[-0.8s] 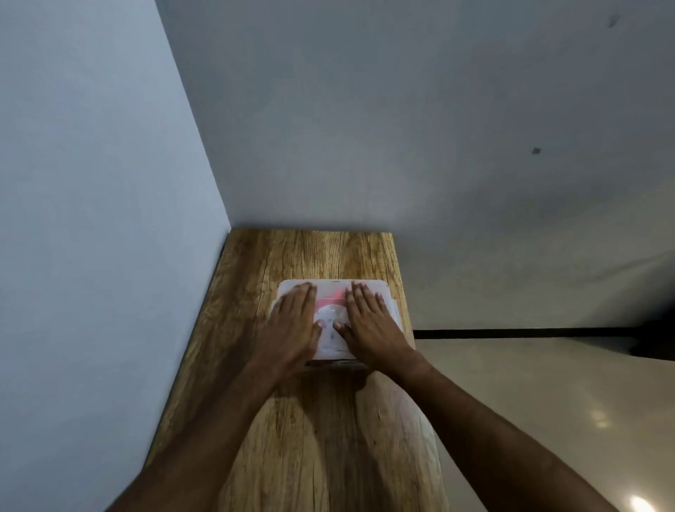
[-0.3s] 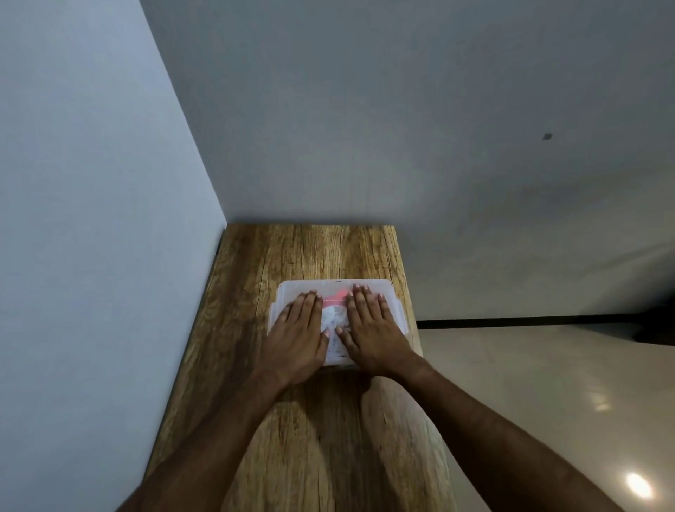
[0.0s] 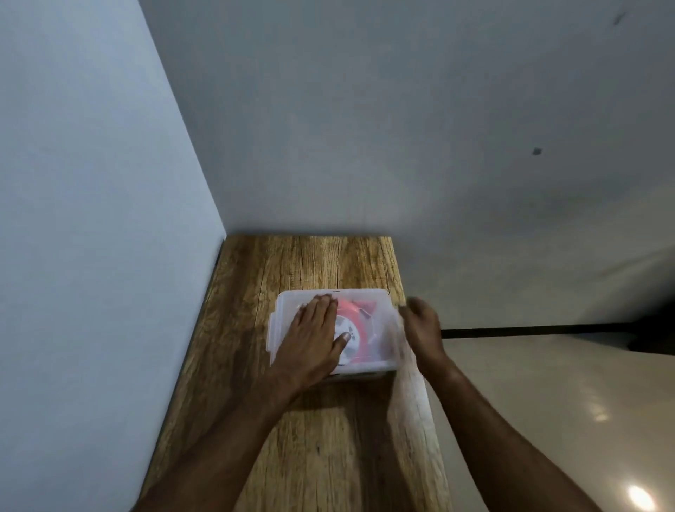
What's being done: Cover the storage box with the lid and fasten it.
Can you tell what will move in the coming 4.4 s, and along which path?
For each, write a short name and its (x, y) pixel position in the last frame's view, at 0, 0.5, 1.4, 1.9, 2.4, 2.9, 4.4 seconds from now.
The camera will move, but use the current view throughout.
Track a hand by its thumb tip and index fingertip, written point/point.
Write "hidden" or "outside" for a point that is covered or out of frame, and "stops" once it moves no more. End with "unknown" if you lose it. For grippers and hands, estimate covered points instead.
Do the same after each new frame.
translucent plastic lid: (334, 330) (334, 330) (330, 331) (333, 330) (332, 330) (335, 329) (338, 264)
clear storage box with red latches: (334, 340) (334, 338) (330, 339) (333, 340) (333, 340) (336, 338) (338, 274)
left hand: (347, 331)/(332, 296) (355, 340)/(338, 305) (350, 342)/(332, 311) (205, 323)/(229, 300) (275, 327)/(271, 328) (281, 318)/(278, 314) (299, 250)/(291, 251)
right hand: (401, 306)/(398, 303) (395, 325)/(393, 326) (382, 333)/(384, 326) (298, 340)/(313, 303) (296, 342)/(310, 306) (297, 340)/(311, 308) (379, 258)/(377, 244)

